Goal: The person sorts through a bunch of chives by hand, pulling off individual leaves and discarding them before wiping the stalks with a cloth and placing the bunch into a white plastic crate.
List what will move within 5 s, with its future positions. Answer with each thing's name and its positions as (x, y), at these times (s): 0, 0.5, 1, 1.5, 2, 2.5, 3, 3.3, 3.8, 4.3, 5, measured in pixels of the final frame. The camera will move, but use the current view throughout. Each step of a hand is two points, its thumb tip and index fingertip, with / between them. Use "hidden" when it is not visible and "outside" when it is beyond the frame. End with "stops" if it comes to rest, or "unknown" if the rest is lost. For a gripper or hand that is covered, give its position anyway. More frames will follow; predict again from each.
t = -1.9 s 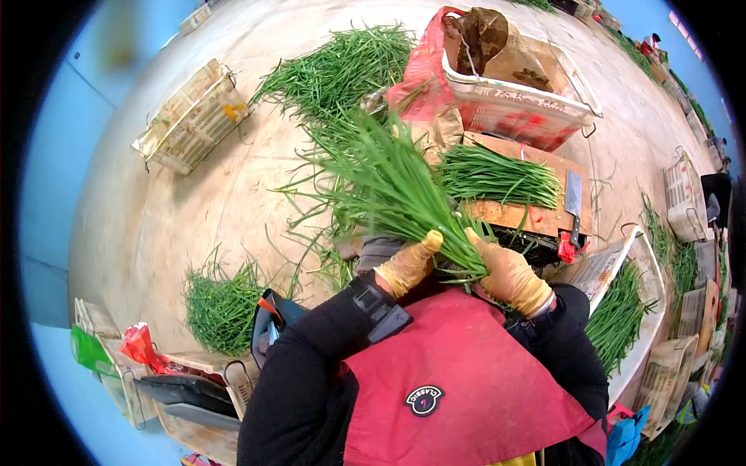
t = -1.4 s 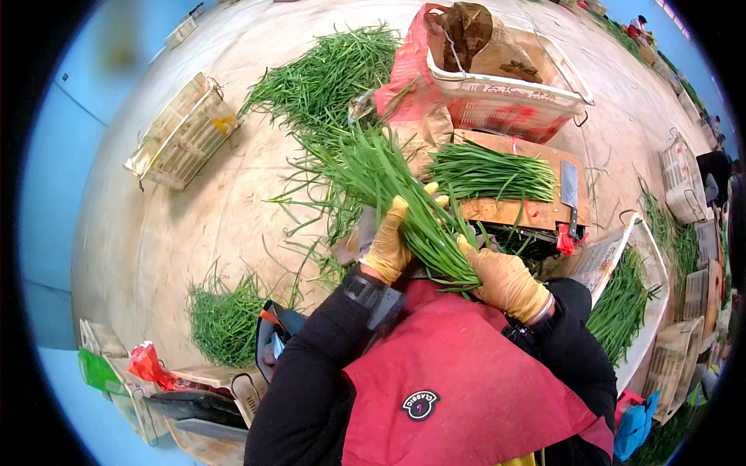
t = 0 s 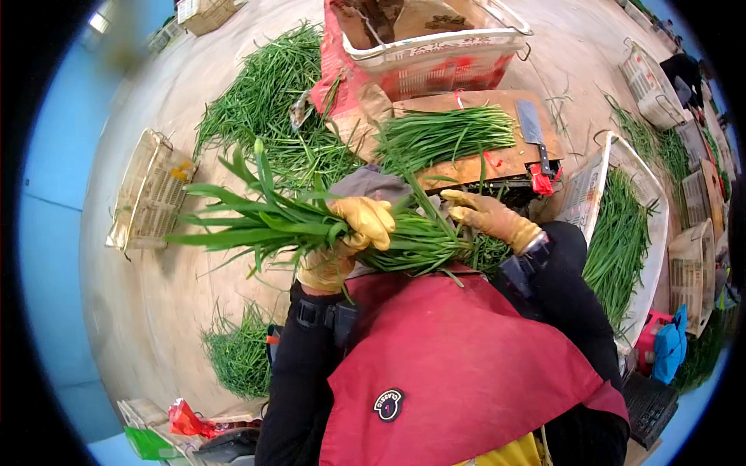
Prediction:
bunch of green chives: (332, 230) (351, 231) (310, 224) (332, 225) (320, 232) (315, 243) (321, 246) (316, 246) (289, 240) (279, 251) (313, 251)
left hand: (371, 240)/(366, 236) (378, 239)/(369, 242) (337, 226)/(341, 219) (383, 231)/(390, 216) (348, 229)/(360, 201) (326, 243)/(332, 230) (302, 243)/(316, 262) (289, 235)/(305, 256) (285, 223)/(298, 215) (276, 235)/(287, 227) (252, 234)/(266, 230)
right hand: (452, 216)/(443, 195) (441, 209)/(439, 204) (482, 227)/(473, 205) (363, 156)/(341, 158) (406, 85)/(373, 97) (528, 88)/(498, 79) (562, 157)/(545, 150) (567, 159)/(549, 153) (319, 79)/(294, 59) (258, 267)/(240, 219) (484, 212)/(480, 206)

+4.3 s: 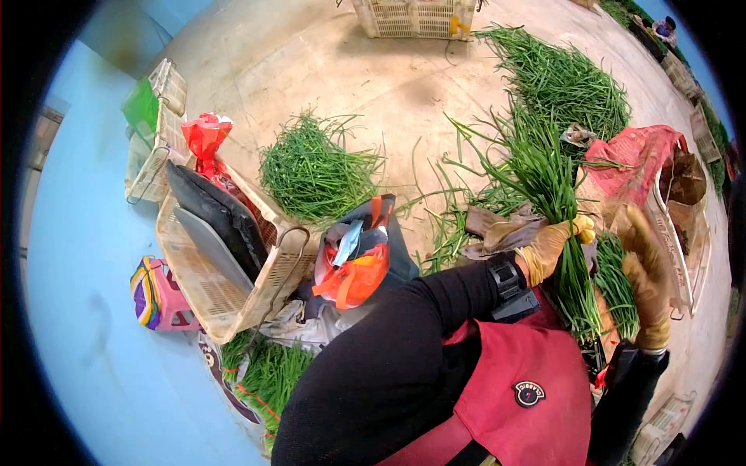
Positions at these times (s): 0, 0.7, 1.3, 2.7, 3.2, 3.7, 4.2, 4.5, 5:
bunch of green chives: (562, 221) (580, 260) (568, 262) (568, 268) (568, 266) (596, 272) (616, 297) (620, 293) (572, 263)
left hand: (583, 219)/(590, 226) (584, 197)/(589, 210) (563, 205)/(571, 218) (558, 211)/(567, 224) (561, 210)/(568, 224) (604, 223)/(597, 235) (631, 277)/(609, 272) (640, 251)/(627, 259) (570, 204)/(576, 220)
right hand: (627, 260)/(633, 213) (591, 354)/(592, 348) (589, 309)/(592, 297) (594, 346)/(598, 335) (598, 333)/(601, 320) (602, 353)/(600, 347) (578, 333)/(578, 330) (612, 343)/(610, 318) (621, 339)/(612, 328)

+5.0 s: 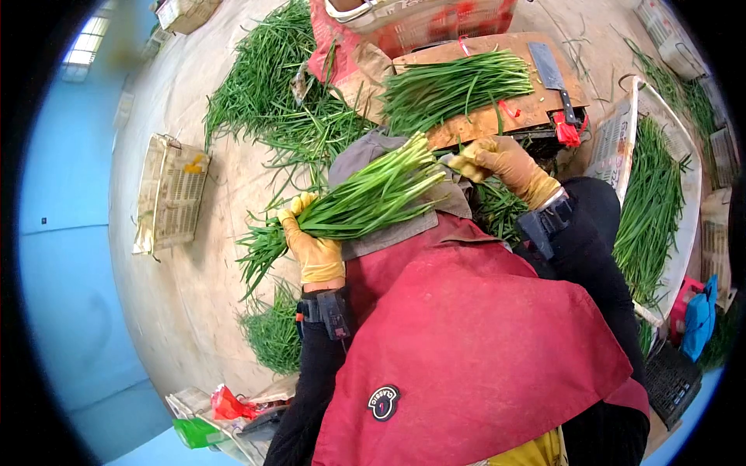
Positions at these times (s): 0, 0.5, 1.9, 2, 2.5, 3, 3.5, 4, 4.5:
bunch of green chives: (350, 206) (349, 208) (353, 208) (351, 209) (359, 208) (356, 206) (336, 176) (326, 150) (321, 165)
left hand: (278, 213)/(295, 205) (280, 215)/(296, 210) (285, 205)/(302, 201) (283, 207)/(300, 204) (288, 207)/(306, 201) (286, 209)/(304, 203) (261, 183)/(278, 175) (238, 155)/(262, 142) (236, 171)/(261, 158)
right hand: (467, 155)/(454, 157) (469, 147)/(458, 149) (490, 178)/(476, 175) (507, 184)/(497, 182) (441, 200)/(434, 192) (442, 196)/(437, 196) (473, 209)/(460, 211) (457, 156)/(443, 151) (486, 183)/(490, 178)

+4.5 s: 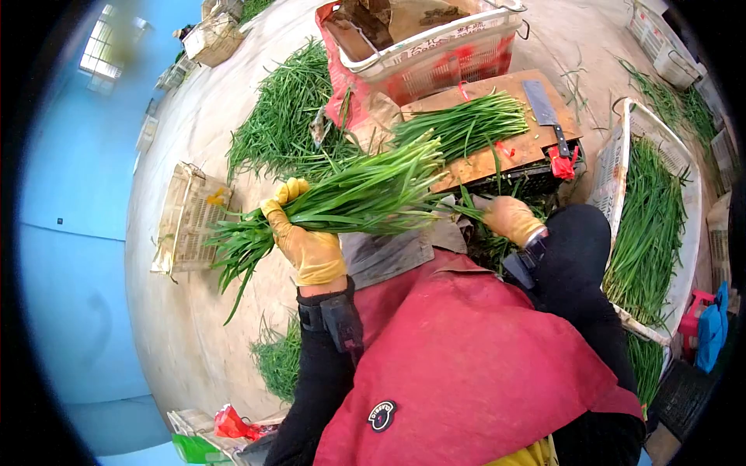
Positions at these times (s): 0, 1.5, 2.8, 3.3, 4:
bunch of green chives: (332, 203) (350, 203) (352, 201) (354, 184) (399, 269)
left hand: (263, 203)/(284, 195) (274, 202)/(292, 197) (281, 201)/(308, 187) (278, 187)/(304, 171) (381, 310)/(408, 295)
right hand: (481, 219)/(486, 215) (446, 193)/(439, 194) (469, 192)/(455, 191) (444, 251)/(430, 238) (445, 183)/(428, 193)

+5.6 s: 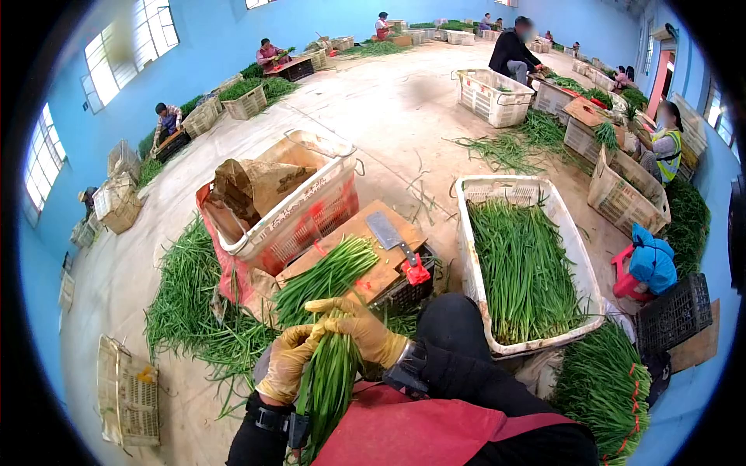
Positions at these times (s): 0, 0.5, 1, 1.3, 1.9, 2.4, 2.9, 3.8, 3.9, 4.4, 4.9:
bunch of green chives: (328, 373) (336, 368) (344, 370) (332, 371) (324, 376) (324, 380) (325, 385) (274, 417) (273, 421) (284, 439) (282, 443)
grey cloth: (265, 362) (265, 362) (265, 362) (265, 362) (265, 362) (265, 362) (265, 362) (283, 365) (282, 366) (278, 349) (290, 377)
left hand: (317, 333)/(320, 331) (310, 331)/(335, 329) (346, 368)/(365, 360) (338, 354)/(351, 338) (319, 353)/(334, 347) (324, 357)/(339, 350) (339, 373)/(344, 358) (280, 416)/(283, 404) (280, 421)/(282, 410) (294, 429)/(292, 421) (289, 445)/(286, 432)
right hand: (331, 324)/(313, 306) (351, 303)/(332, 287) (366, 290)/(359, 289) (357, 308)/(345, 331) (360, 307)/(340, 316) (341, 333)/(327, 320) (343, 335)/(337, 320) (335, 371)/(330, 366) (333, 359)/(330, 357) (283, 399)/(272, 397) (348, 355)/(338, 350)

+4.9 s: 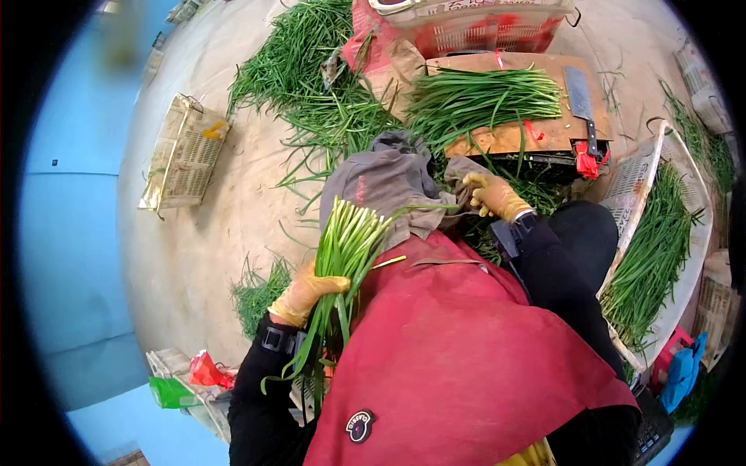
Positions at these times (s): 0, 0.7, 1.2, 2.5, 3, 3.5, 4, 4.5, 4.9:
bunch of green chives: (339, 275) (329, 279) (338, 296) (347, 272) (329, 257) (371, 235) (368, 254) (366, 235) (344, 234)
grey cloth: (394, 186) (388, 183) (360, 196) (368, 188) (396, 179) (336, 194) stops
left hand: (348, 283)/(352, 259) (339, 287)/(345, 264) (361, 283)/(366, 261) (360, 270)/(363, 248) (340, 267)/(346, 236) (389, 270)/(360, 190) (366, 238)/(393, 212) (377, 274)/(388, 249) (357, 261)/(362, 246)
right hand: (473, 196)/(463, 181) (475, 201)/(466, 196) (374, 264)/(359, 263) (379, 235)/(371, 230) (474, 211)/(461, 193) (401, 220)/(369, 172) (409, 187)/(376, 165) (431, 161)/(412, 153) (462, 218)/(464, 217)

